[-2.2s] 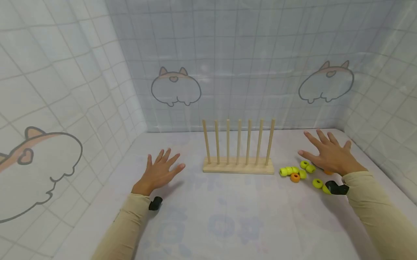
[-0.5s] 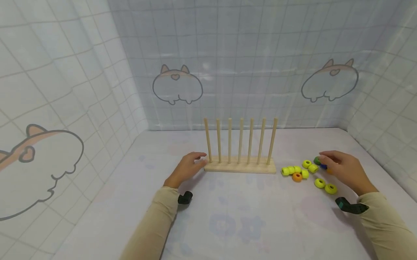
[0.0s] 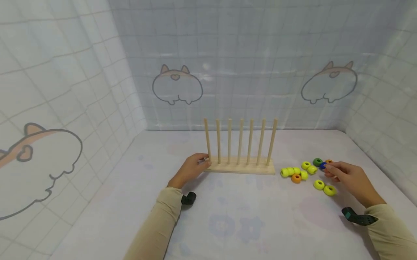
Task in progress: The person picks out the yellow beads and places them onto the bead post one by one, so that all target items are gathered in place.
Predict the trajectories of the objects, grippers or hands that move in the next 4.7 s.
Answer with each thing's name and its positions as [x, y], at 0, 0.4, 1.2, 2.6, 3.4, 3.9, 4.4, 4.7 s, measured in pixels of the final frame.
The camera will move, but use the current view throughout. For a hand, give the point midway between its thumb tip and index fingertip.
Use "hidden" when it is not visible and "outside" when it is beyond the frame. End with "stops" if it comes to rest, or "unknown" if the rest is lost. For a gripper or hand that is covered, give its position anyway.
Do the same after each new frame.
yellow bead: [330, 191] [330, 191] [328, 190] [330, 182] [321, 165] [309, 158] [304, 154] [299, 150]
right hand: [323, 168] [323, 177] [321, 188] [324, 181] [317, 162] [305, 156] [298, 150] [294, 147]

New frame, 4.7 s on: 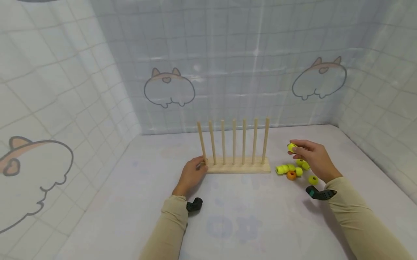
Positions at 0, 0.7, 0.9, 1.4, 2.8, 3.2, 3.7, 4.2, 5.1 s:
yellow bead: [292, 147] [288, 137] [287, 134] [285, 130] [280, 119] [278, 117] [277, 116] [271, 113] [269, 114]
right hand: [287, 144] [285, 134] [284, 132] [280, 128] [277, 117] [275, 116] [272, 115] [268, 112] [265, 112]

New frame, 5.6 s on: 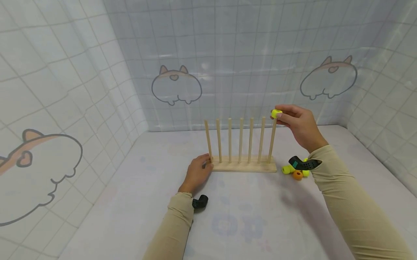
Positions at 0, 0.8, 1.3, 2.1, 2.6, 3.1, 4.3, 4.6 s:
yellow bead: [276, 114] [275, 114] [275, 115] [274, 118] [269, 161] stops
right hand: [271, 112] [269, 111] [269, 112] [270, 114] [273, 116] [282, 129] [304, 151] [315, 157]

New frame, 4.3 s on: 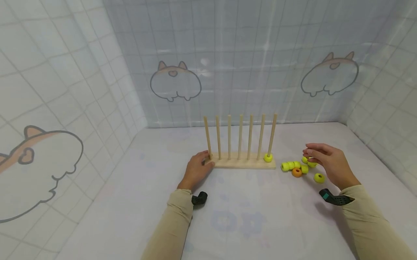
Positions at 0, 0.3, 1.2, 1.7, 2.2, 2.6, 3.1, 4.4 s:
yellow bead: [319, 178] [319, 178] [319, 178] [319, 178] [319, 178] [318, 177] [317, 173] [317, 161]
right hand: [303, 149] [314, 155] [318, 171] [320, 175] [315, 177] [312, 177] [310, 174] [310, 159]

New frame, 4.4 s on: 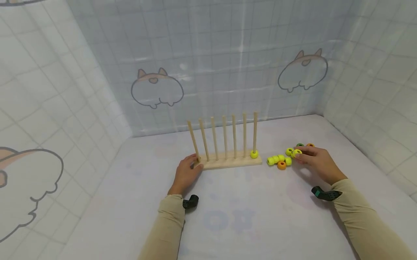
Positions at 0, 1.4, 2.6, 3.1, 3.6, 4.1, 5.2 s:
yellow bead: [297, 153] [277, 141] [269, 132] [268, 126] [266, 118] [264, 110] [257, 108]
right hand: [291, 152] [271, 139] [263, 131] [262, 124] [260, 116] [257, 109] [250, 106]

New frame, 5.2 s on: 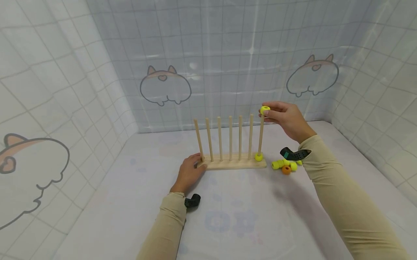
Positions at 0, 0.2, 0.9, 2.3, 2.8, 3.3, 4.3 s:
yellow bead: [265, 110] [264, 111] [263, 111] [259, 153] stops
right hand: [258, 108] [257, 108] [256, 109] [267, 115] [278, 129] [288, 139] [301, 151]

